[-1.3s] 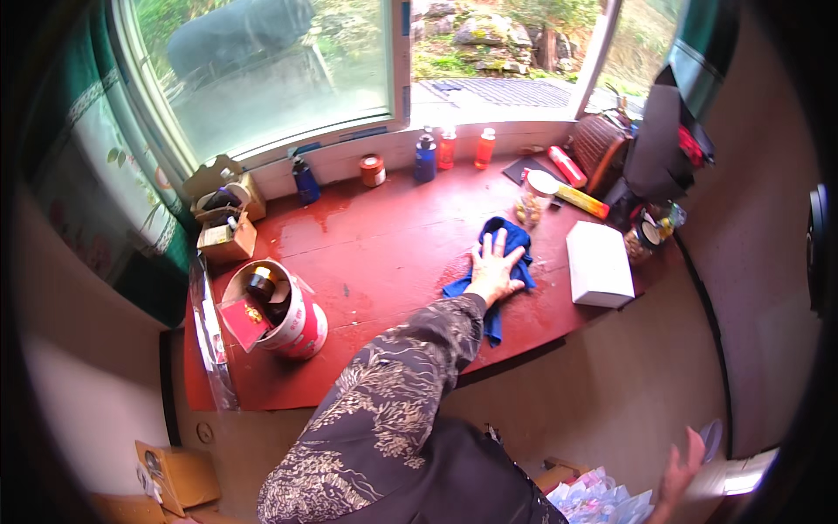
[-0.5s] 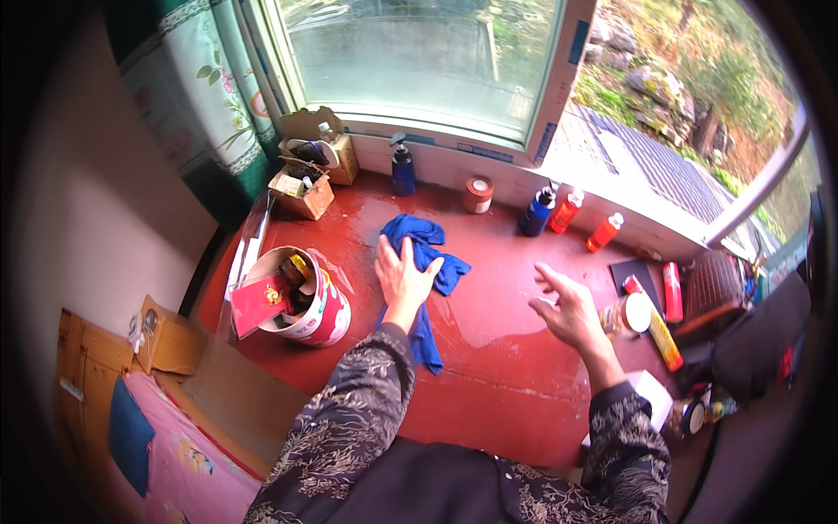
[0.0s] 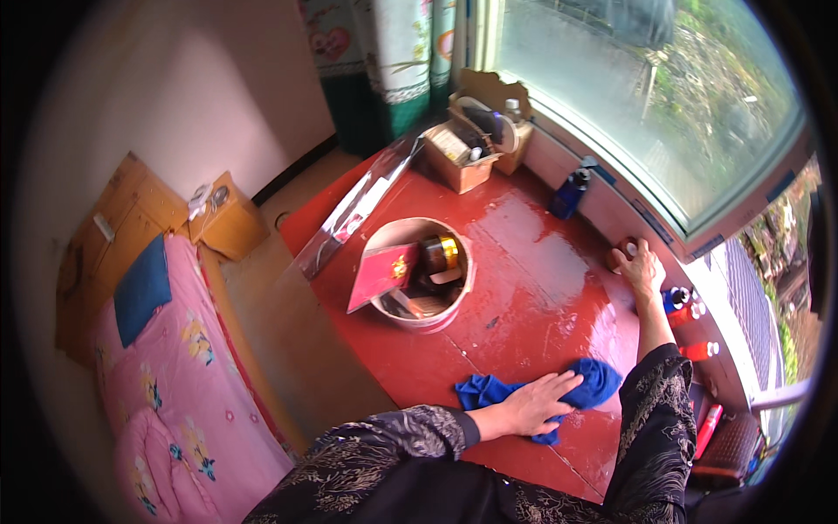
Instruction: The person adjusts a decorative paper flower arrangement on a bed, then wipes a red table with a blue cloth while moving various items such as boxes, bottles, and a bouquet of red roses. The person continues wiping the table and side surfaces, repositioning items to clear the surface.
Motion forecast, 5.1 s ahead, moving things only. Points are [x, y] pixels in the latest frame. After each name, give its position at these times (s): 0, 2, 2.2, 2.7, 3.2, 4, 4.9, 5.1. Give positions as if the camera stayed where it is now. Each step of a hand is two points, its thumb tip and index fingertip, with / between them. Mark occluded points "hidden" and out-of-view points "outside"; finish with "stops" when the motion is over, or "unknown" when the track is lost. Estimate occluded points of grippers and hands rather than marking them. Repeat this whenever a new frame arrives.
blue cloth: [543, 396] [541, 409] [541, 393] [541, 396] [540, 401] [529, 398] [577, 261] [609, 297]
small red canister: [626, 253] [388, 274] stops
orange bottle with white cap: [685, 313] [450, 281] [416, 298] stops
orange bottle with white cap: [698, 351] [698, 351] [698, 351] [693, 346] [513, 245] [435, 288] stops
blue pump bottle: [673, 300] [673, 300] [673, 300] [673, 300] [673, 300] [673, 300] [671, 297] [686, 280]
left hand: [553, 423]/[569, 408] [551, 425]/[567, 400] [546, 420]/[561, 401] [546, 421]/[558, 405] [549, 424]/[565, 406] [543, 418]/[563, 392] [608, 273]/[597, 239] [635, 334]/[637, 299]
right hand: [619, 252]/[641, 243] [442, 302]/[454, 249] [621, 296]/[650, 269] [695, 336]/[710, 339] [501, 270]/[534, 214] [468, 286]/[492, 216] [665, 291]/[685, 289] [678, 276]/[697, 270]

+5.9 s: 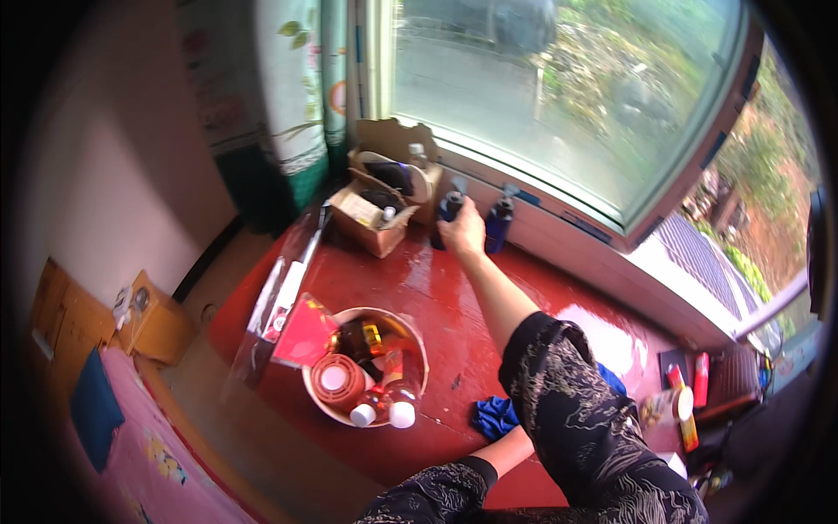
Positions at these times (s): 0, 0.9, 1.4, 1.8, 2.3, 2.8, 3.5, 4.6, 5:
blue cloth: [500, 417] [581, 336] [606, 371] [573, 467] [449, 437] [523, 445] [474, 447] stops
red and white bucket: [367, 369] [367, 369] [367, 369] [367, 369] [367, 369] [367, 369] [367, 369] [574, 268] [568, 263]
red card packet: [305, 333] [305, 333] [305, 333] [305, 333] [305, 333] [305, 333] [305, 333] [570, 212] [562, 206]
clear jar with white lid: [668, 407] [668, 407] [668, 407] [668, 407] [656, 401] [646, 406] [654, 418] stops
white box: [673, 465] [673, 465] [673, 465] [673, 465] [673, 465] [673, 465] [673, 465] [651, 493] [649, 489]
left hand: [599, 420]/[602, 398] [611, 354]/[623, 328] [621, 396]/[635, 372] [579, 494]/[595, 476] [447, 469]/[449, 449] [533, 466]/[548, 444] [381, 434]/[315, 386] [571, 359]/[568, 314] [617, 495]/[613, 461]
right hand: [441, 222]/[461, 203] [555, 516]/[575, 500] [563, 517]/[576, 502] [666, 445]/[691, 420] [656, 399]/[680, 374] [648, 403]/[674, 380] [529, 460]/[544, 431] [648, 512]/[676, 508] [640, 518]/[650, 510]

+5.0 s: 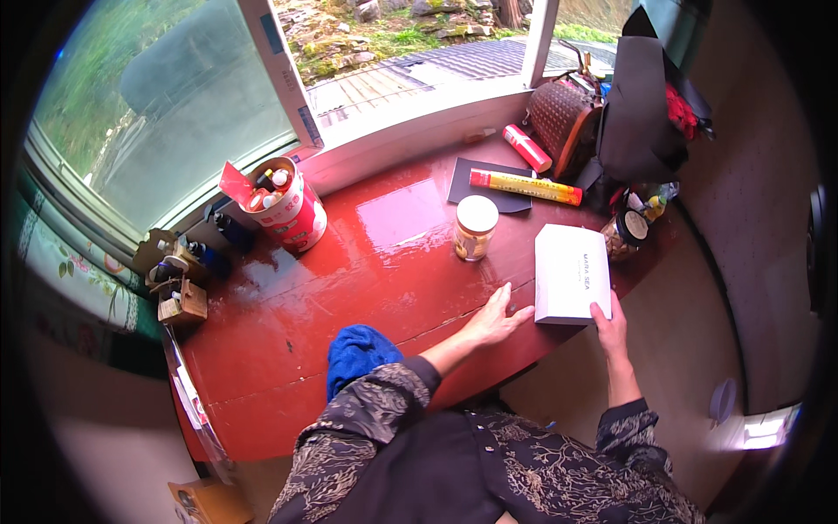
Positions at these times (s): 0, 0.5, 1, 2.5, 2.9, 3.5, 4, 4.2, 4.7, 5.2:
blue cloth: [360, 358] [360, 358] [360, 358] [383, 277] [386, 313] [425, 218] [484, 184] [517, 227] [506, 281] [474, 189]
clear jar with white lid: [475, 227] [475, 227] [475, 227] [445, 266] [365, 197] [352, 194] stops
white box: [572, 274] [579, 283] [299, 285] [247, 310] stops
yellow and red incense packs: [526, 187] [526, 187] [526, 187] [526, 187] [526, 187] [531, 188] [555, 165] [529, 167] [399, 253] [399, 253]
black sheet: [487, 185] [487, 185] [487, 185] [487, 185] [487, 185] [484, 195] [522, 131] [495, 126] [409, 206] [409, 206]
small amber spray bottle: [479, 135] [479, 135] [479, 135] [479, 135] [479, 135] [479, 135] [479, 135] [479, 135] [479, 135] [504, 137]
left hand: [527, 309]/[502, 283] [563, 325]/[535, 287] [295, 345]/[285, 324] [367, 268]/[365, 261] [410, 342]/[384, 304] [444, 225]/[428, 199] [500, 196]/[496, 172] [534, 242]/[532, 216] [518, 303]/[511, 270] [483, 201]/[467, 182]
right hand: [593, 303]/[600, 287] [591, 340]/[606, 318] [423, 376]/[413, 330] [441, 281]/[442, 244] [357, 225]/[372, 184] [498, 211]/[505, 171] [531, 144]/[543, 141] [502, 132]/[512, 131] [437, 174]/[451, 160] [488, 150]/[494, 146]

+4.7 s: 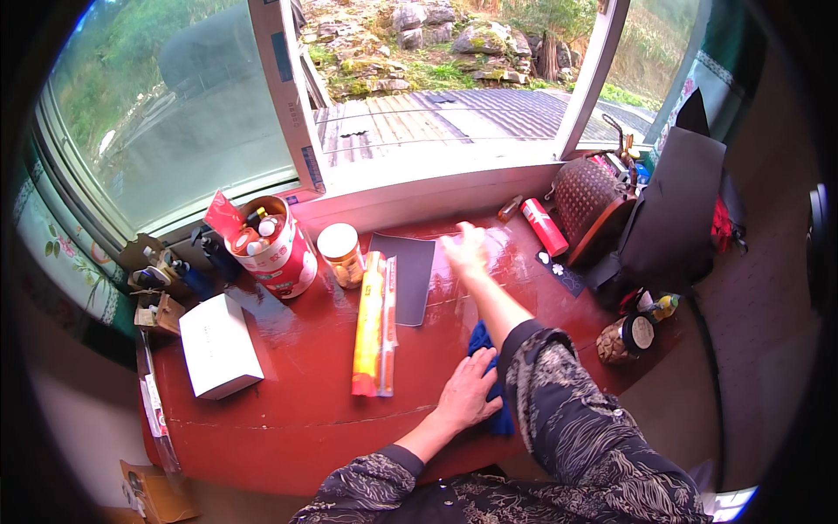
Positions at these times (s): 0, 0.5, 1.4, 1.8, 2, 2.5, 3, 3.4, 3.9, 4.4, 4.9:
blue cloth: [490, 373] [477, 265] [505, 346] [482, 342] [483, 346] [476, 351] [476, 351] [476, 351] [476, 351] [475, 328] [465, 251]
yellow and red incense packs: [375, 324] [375, 324] [375, 324] [375, 324] [375, 324] [388, 335] [328, 369] [297, 359] [288, 367] stops
small amber spray bottle: [509, 208] [519, 205] [532, 277] [537, 335] [545, 307] [487, 296] [384, 315] [335, 299] [327, 298] stops
red snack tube: [543, 227] [543, 227] [543, 227] [543, 227] [543, 227] [543, 227] [543, 227] [543, 227] [539, 220] [546, 233] [596, 440]
left hand: [498, 396]/[498, 362] [483, 279]/[469, 256] [502, 319]/[485, 293] [482, 318]/[472, 290] [498, 335]/[481, 297] [384, 342]/[378, 323] [332, 396]/[340, 371] [302, 371]/[287, 355] [452, 390]/[437, 345] [484, 343]/[485, 327] [477, 234]/[462, 207]
right hand: [439, 242]/[457, 228] [498, 219]/[506, 215] [491, 360]/[491, 339] [535, 347]/[528, 317] [539, 324]/[553, 271] [481, 278]/[473, 272] [374, 315]/[379, 304] [347, 312]/[356, 284] [535, 237]/[550, 217] [537, 258]/[540, 238] [590, 464]/[591, 444]

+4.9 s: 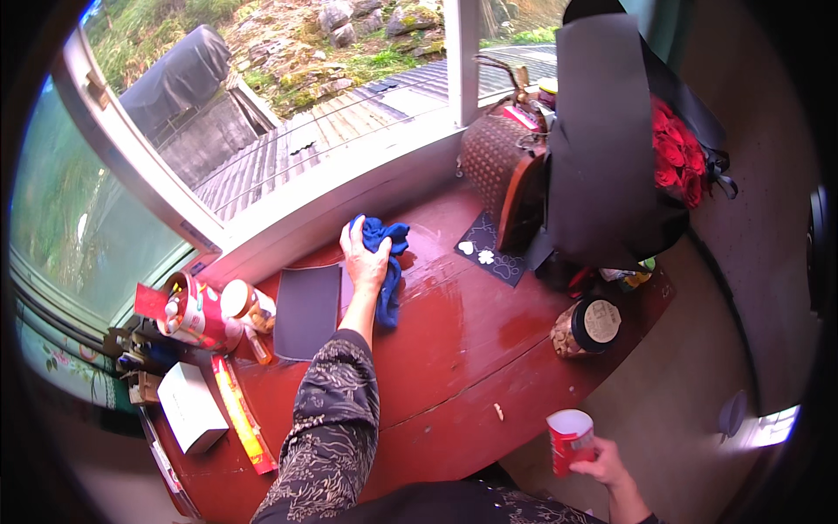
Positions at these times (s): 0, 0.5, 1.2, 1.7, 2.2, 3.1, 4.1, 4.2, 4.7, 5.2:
blue cloth: [380, 262] [400, 222] [506, 358] [470, 372] [369, 423] [331, 443] [588, 394] [550, 379] [503, 379] [503, 379]
red snack tube: [572, 443] [587, 476] [565, 499] [626, 431] [649, 414] [668, 357] [684, 371] [689, 379] [683, 375] [689, 401]
black-lidded jar of nuts: [585, 327] [585, 327] [585, 327] [585, 327] [585, 327] [585, 327] [585, 327] [585, 327] [594, 311] [419, 262]
left hand: [390, 239]/[365, 215] [410, 218]/[406, 190] [500, 397]/[520, 371] [470, 395]/[474, 366] [380, 449]/[360, 433] [335, 483]/[309, 462] [581, 437]/[611, 413] [543, 431]/[573, 403] [598, 341]/[606, 287] [433, 266]/[414, 221]
right hand: [570, 469]/[571, 445] [573, 488]/[580, 480] [553, 507]/[560, 501] [615, 442]/[620, 432] [646, 425]/[647, 417] [664, 370]/[662, 351] [681, 385]/[680, 371] [685, 390]/[685, 377] [680, 388]/[680, 375] [682, 413]/[683, 401]

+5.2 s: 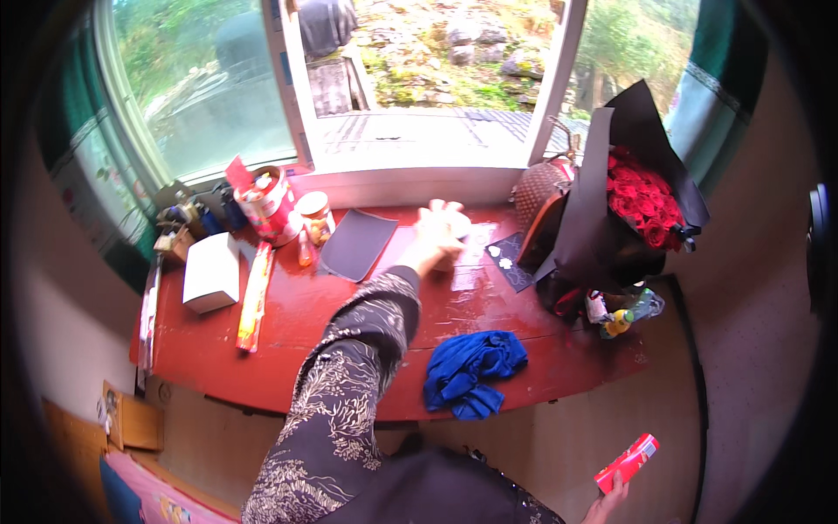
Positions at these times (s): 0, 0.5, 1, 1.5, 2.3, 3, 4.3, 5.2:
black sheet: [357, 244] [347, 242] [345, 256] [352, 258] [352, 258] [352, 258] hidden hidden
red snack tube: [627, 464] [605, 487] [603, 438] [639, 374] [620, 304] [590, 311] [534, 257] [525, 247]
black-lidded jar of nuts: [449, 236] [394, 198] [394, 198] [394, 198] [394, 198] [394, 198] hidden hidden
red rose bouquet in black wrap: [628, 203] [628, 203] [628, 203] [628, 203] [614, 204] [609, 201] [448, 213] [438, 227]
brown woven basket: [541, 200] [541, 200] [541, 200] [541, 200] hidden hidden [506, 187] [467, 179]
left hand: [457, 245]/[457, 209] [395, 252]/[378, 219] [380, 278]/[368, 249] [522, 242]/[512, 203] [524, 238]/[526, 229] [517, 246]/[520, 238] [433, 285]/[432, 277] [417, 280]/[415, 275]
right hand: [617, 472]/[621, 465] [596, 495]/[604, 487] [593, 450]/[601, 441] [633, 389]/[636, 376] [622, 294]/[624, 282] [595, 297]/[588, 290] [510, 274]/[520, 263] [509, 267]/[520, 258]

